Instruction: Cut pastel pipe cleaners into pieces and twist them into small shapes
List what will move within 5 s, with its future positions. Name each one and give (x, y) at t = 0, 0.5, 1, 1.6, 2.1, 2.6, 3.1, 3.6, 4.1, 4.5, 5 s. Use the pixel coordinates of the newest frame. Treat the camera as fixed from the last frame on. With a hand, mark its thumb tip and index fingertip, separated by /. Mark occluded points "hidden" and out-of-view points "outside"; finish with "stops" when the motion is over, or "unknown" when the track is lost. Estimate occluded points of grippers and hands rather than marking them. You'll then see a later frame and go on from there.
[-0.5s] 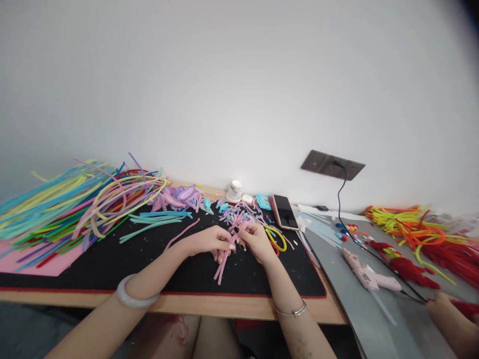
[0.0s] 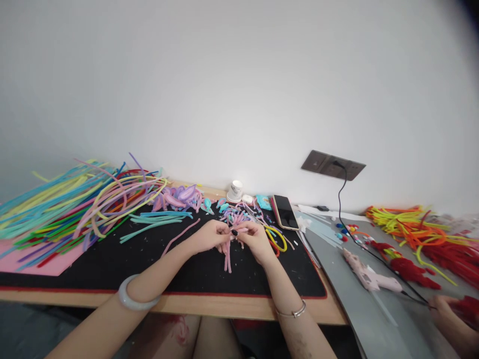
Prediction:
bunch of pink pipe cleaner pieces: (228, 243) (231, 232) (231, 233) (231, 232) (230, 237) (229, 245) (229, 248) (228, 248) (227, 241) (229, 239) (228, 231)
left hand: (235, 237)/(229, 242) (229, 225)/(229, 229) (228, 226)/(229, 228) (230, 226)/(228, 227) (231, 238)/(231, 235) (230, 239)/(225, 241) (228, 246)/(222, 248) (230, 248)/(225, 249) (232, 237)/(226, 241) (232, 236)/(225, 240) (229, 229)/(225, 234)
right hand: (235, 233)/(234, 231) (235, 235)/(232, 230) (234, 234)/(235, 239) (234, 238)/(236, 244) (235, 244)/(238, 248) (235, 250)/(239, 252) (236, 251)/(238, 252) (234, 247)/(234, 253) (233, 241)/(236, 250) (233, 247)/(233, 250) (236, 234)/(238, 232)

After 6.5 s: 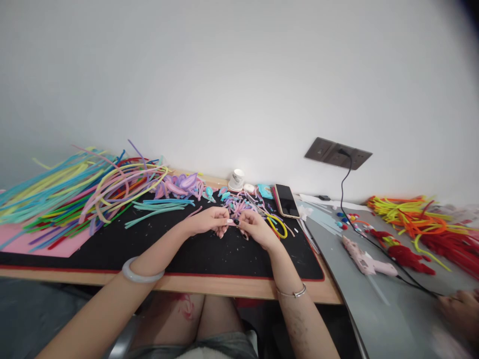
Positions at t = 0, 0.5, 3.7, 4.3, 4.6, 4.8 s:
bunch of pink pipe cleaner pieces: (231, 222) (231, 223) (209, 202) (216, 195) stops
light blue pipe cleaner piece: hidden hidden (194, 185) (233, 198) stops
left hand: (234, 222)/(227, 225) (234, 222)/(228, 224) (219, 195)/(223, 205) (217, 194)/(220, 198) (221, 196)/(221, 201) (222, 196)/(223, 202)
right hand: (237, 223)/(241, 226) (238, 222)/(243, 224) (212, 187)/(210, 195) (250, 207)/(244, 212) stops

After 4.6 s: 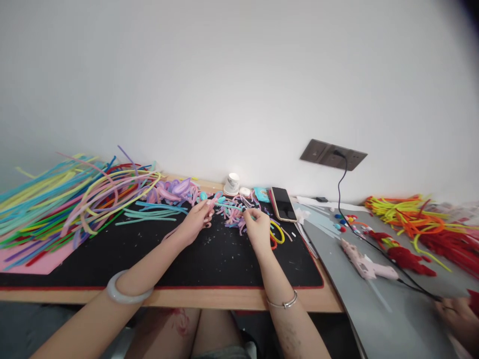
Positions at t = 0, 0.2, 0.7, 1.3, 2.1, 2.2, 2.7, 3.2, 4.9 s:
bunch of pink pipe cleaner pieces: (212, 202) (212, 203) (213, 205) (219, 215) (226, 223) (227, 228) (229, 235) (230, 230) (228, 221)
light blue pipe cleaner piece: (229, 204) (229, 205) (226, 210) (227, 211) (229, 216) (230, 217) (231, 220) (236, 220) (236, 221)
left hand: (214, 202)/(215, 207) (215, 202)/(216, 208) (215, 202)/(215, 212) (224, 210)/(222, 220) (229, 221)/(225, 233) (231, 226)/(230, 237) (232, 233)/(233, 243) (232, 227)/(232, 238) (231, 224)/(234, 229)
right hand: (246, 212)/(240, 219) (247, 212)/(241, 216) (239, 214)/(235, 221) (235, 216)/(230, 213) (236, 217)/(234, 219) (233, 220)/(230, 219) (232, 223)/(227, 223) (236, 216)/(238, 221) (241, 212)/(246, 216)

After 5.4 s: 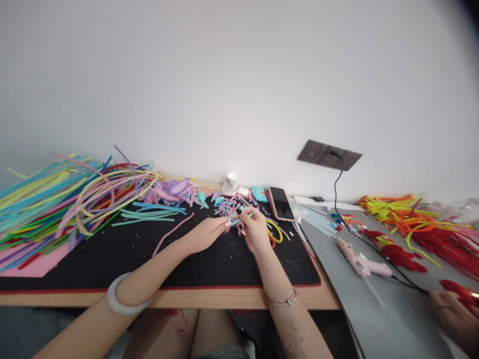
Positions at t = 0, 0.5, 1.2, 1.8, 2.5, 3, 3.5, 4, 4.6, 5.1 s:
left hand: (229, 223)/(227, 234) (229, 225)/(227, 237) (227, 220)/(224, 233) (229, 224)/(226, 237) (227, 224)/(221, 236) (227, 225)/(221, 235) (226, 223)/(222, 233) (227, 225)/(222, 235) (226, 222)/(221, 233) (224, 216)/(219, 226)
right hand: (240, 212)/(244, 215) (240, 213)/(242, 215) (240, 214)/(238, 209) (240, 212)/(238, 218) (232, 226)/(228, 218) (227, 224)/(231, 228) (234, 213)/(235, 222) (241, 210)/(241, 218) (228, 220)/(230, 225) (234, 215)/(227, 227)

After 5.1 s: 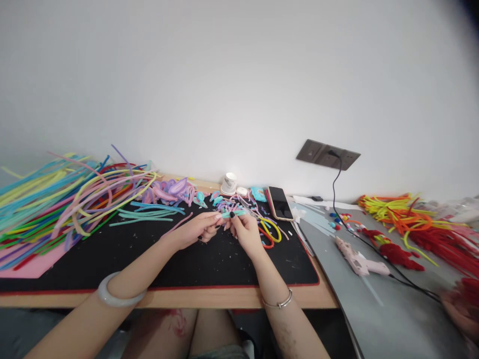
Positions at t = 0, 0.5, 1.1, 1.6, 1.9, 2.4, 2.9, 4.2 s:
bunch of pink pipe cleaner pieces: (220, 219) (222, 224) (222, 226) (225, 224) (222, 217) (218, 232) (223, 220) (225, 222)
light blue pipe cleaner piece: (232, 213) (228, 219) (230, 214) (230, 213) (227, 210) (228, 212) (220, 205) (216, 205)
left hand: (222, 216)/(217, 226) (225, 220)/(220, 232) (224, 222)/(222, 233) (225, 228)/(221, 235) (222, 217)/(221, 227) (226, 218)/(222, 229) (222, 212)/(221, 213) (221, 218)/(218, 228)
right hand: (233, 215)/(226, 226) (233, 218)/(226, 219) (228, 221)/(231, 227) (229, 223)/(235, 229) (235, 213)/(236, 221) (242, 209)/(242, 215) (226, 223)/(225, 222) (231, 223)/(228, 223)

